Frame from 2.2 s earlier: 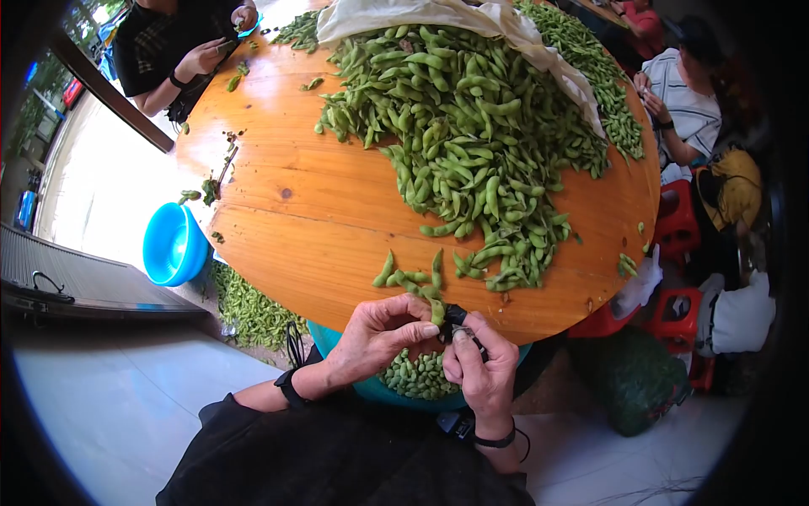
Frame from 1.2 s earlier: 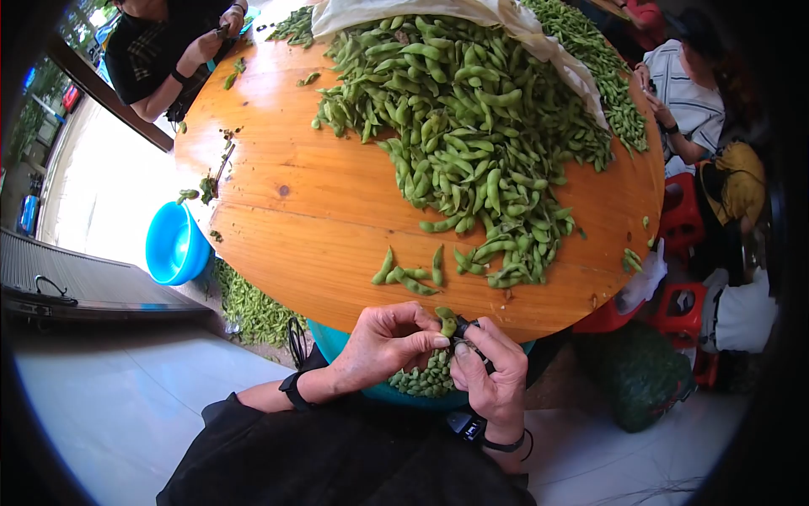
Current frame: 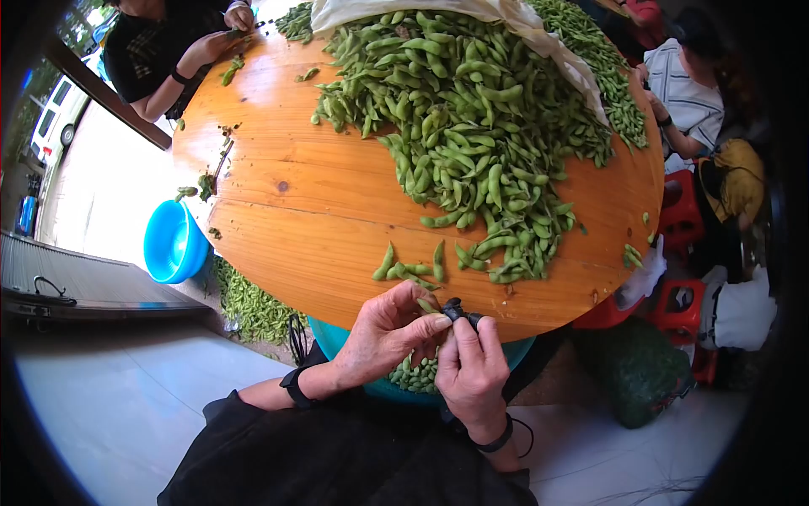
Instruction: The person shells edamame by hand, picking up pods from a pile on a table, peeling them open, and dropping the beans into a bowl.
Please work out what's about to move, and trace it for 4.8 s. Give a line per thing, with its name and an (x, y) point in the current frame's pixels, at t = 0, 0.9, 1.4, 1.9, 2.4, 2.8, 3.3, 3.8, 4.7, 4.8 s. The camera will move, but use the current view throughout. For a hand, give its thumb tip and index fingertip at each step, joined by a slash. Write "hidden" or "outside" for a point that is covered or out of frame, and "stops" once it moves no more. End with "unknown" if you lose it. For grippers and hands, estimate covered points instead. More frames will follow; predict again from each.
green edamame pod: (429, 307) (431, 320) (433, 310) (590, 383) hidden hidden hidden hidden hidden hidden
green edamame pod: (418, 280) (418, 280) (418, 280) (418, 284) (448, 316) (457, 320) (454, 329) (453, 339) (447, 317) (445, 315)
left hand: (443, 318)/(438, 312) (431, 317)/(436, 317) (438, 315)/(444, 304) (391, 292)/(406, 274) (431, 326)/(430, 317) (444, 330)/(441, 320) (447, 338)/(454, 312) (455, 351)/(453, 346) (440, 318)/(462, 305) (439, 319)/(463, 302)
right hand: (457, 332)/(458, 317) (444, 333)/(446, 309) (456, 319)/(467, 296) (610, 381)/(614, 367) (488, 345)/(482, 321) (462, 334)/(455, 315) (460, 341)/(456, 329) (457, 355)/(451, 350) (457, 335)/(461, 320) (458, 332)/(462, 316)

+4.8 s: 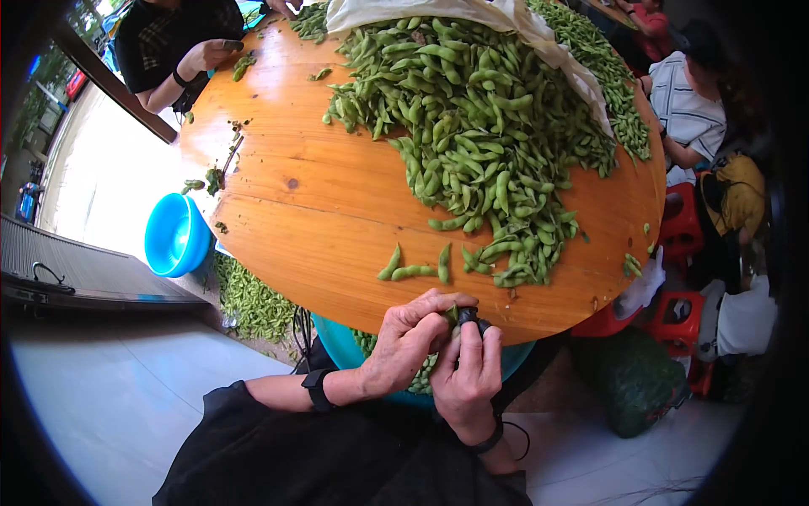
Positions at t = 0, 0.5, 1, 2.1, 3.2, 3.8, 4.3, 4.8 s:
green edamame pod: (453, 315) (450, 317) (461, 319) (542, 358) hidden hidden hidden hidden
green edamame pod: (444, 262) (444, 262) (444, 262) (444, 262) (468, 291) (470, 305) (462, 319) (457, 313)
left hand: (444, 320)/(468, 304) (449, 323)/(471, 313) (453, 322)/(472, 308) (457, 353)/(450, 360) (452, 308)/(442, 305) (452, 316)/(443, 313) (464, 329)/(446, 319) (448, 328)/(461, 292)
right hand: (462, 333)/(467, 317) (466, 331)/(470, 318) (472, 333)/(478, 319) (544, 360)/(548, 341) (476, 317)/(463, 301) (471, 327)/(461, 313) (467, 335)/(466, 323) (464, 337)/(468, 322)

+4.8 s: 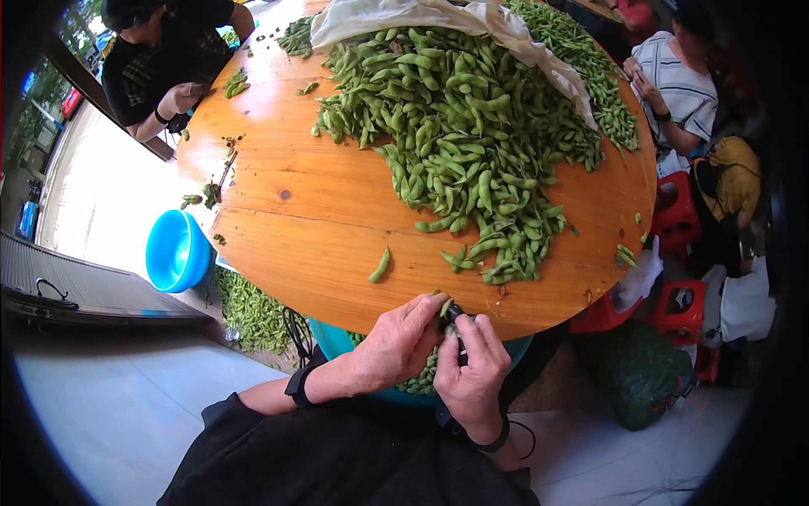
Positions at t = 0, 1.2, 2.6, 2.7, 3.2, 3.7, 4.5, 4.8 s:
green edamame pod: hidden (453, 314) (437, 289) (433, 288) (449, 298) (461, 310) hidden hidden
green edamame pod: (380, 266) (380, 266) (380, 266) (380, 266) (380, 266) (380, 266) (447, 316) (452, 318)
left hand: (438, 326)/(447, 289) (422, 324)/(433, 314) (431, 290)/(453, 284) (431, 290)/(452, 281) (438, 296)/(444, 308) (445, 320)/(457, 323) (433, 325)/(433, 320) (436, 326)/(430, 323)
right hand: (454, 333)/(456, 318) (463, 328)/(450, 315) (440, 309)/(450, 289) (434, 306)/(448, 286) (462, 309)/(458, 298) (473, 319)/(472, 309) (455, 328)/(447, 314) (457, 325)/(450, 312)

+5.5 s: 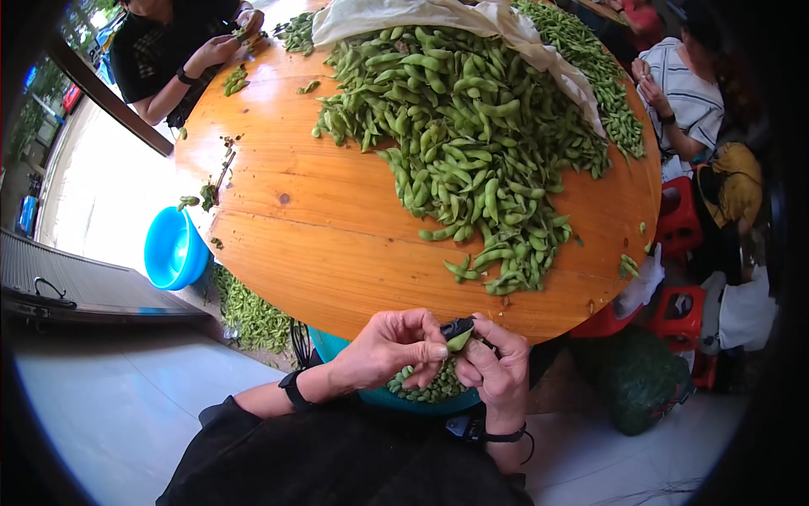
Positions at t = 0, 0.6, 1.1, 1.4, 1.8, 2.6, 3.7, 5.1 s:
green edamame pod: (459, 340) (450, 334) (449, 340) (449, 335) (432, 335) (561, 384) hidden hidden
left hand: (444, 352)/(439, 351) (449, 349)/(439, 347) (448, 355)/(429, 349) (442, 335)/(429, 351) (429, 329)/(446, 334) (444, 315)/(460, 295) (445, 337)/(446, 335) (462, 336)/(455, 322)
right hand: (471, 345)/(461, 333) (458, 341)/(455, 330) (454, 352)/(452, 332) (454, 347)/(454, 325) (445, 342)/(448, 317) (582, 398)/(588, 386) (477, 329)/(465, 315) (465, 341)/(465, 325)

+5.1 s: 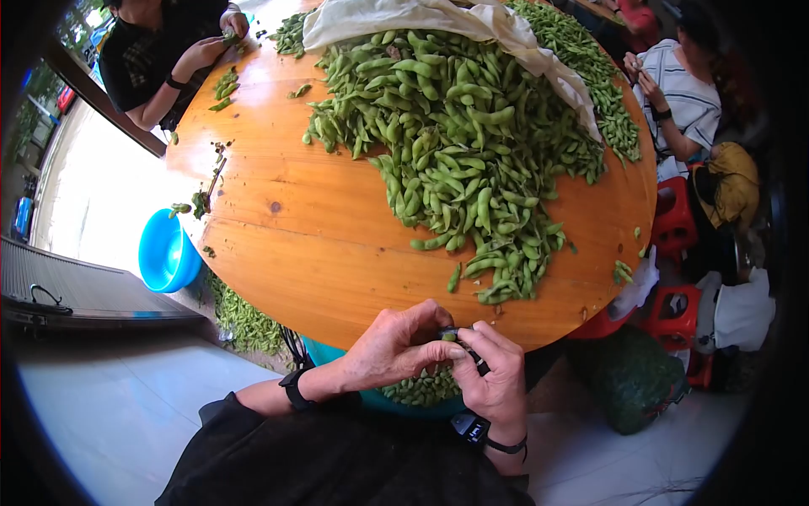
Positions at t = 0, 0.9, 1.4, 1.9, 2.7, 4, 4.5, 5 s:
green edamame pod: (449, 336) (428, 320) (434, 312) (439, 301) (542, 381) hidden hidden hidden
small green edamame pod: (454, 278) (454, 278) (454, 278) (454, 278) (454, 278) (417, 289) hidden hidden
left hand: (454, 347)/(447, 332) (426, 320)/(448, 314) (428, 321)/(449, 296) (434, 307)/(453, 305) (440, 394)/(464, 377) (412, 299)/(415, 282) (265, 316)/(268, 304) (413, 254)/(422, 237)
right hand: (457, 352)/(457, 336) (439, 341)/(441, 322) (448, 330)/(452, 312) (448, 334)/(454, 318) (554, 374)/(554, 359) (470, 344)/(467, 324) (506, 345)/(501, 332) (489, 350)/(485, 331)

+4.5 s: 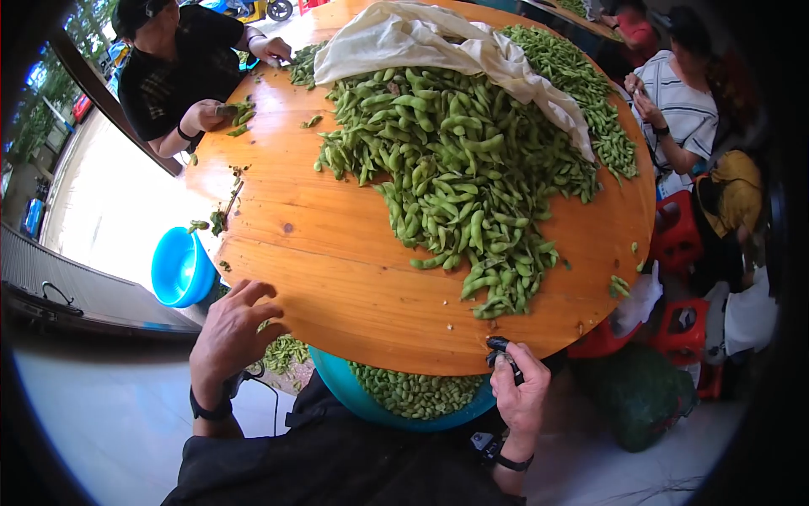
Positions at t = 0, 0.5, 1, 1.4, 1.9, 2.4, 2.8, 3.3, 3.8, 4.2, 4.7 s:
green edamame pod: (427, 262) (428, 261) (436, 328) (434, 360) (433, 348) (430, 332) (425, 328) (433, 333) (443, 347) (513, 408) hidden
left hand: (275, 324)/(278, 313) (412, 273)/(420, 256) (421, 342)/(418, 339) (415, 369)/(422, 350) (429, 357)/(429, 337) (421, 336)/(446, 326) (420, 339)/(446, 315) (429, 334)/(448, 336) (431, 348)/(453, 352) (426, 406)/(446, 401) (479, 312)/(483, 298)
right hand: (500, 358)/(495, 345) (483, 361)/(479, 343) (442, 344)/(430, 329) (450, 360)/(436, 344) (439, 362)/(438, 349) (436, 348)/(436, 330) (435, 347)/(435, 330) (447, 344)/(446, 331) (457, 354)/(453, 341) (528, 411)/(527, 398) (557, 372)/(554, 358)

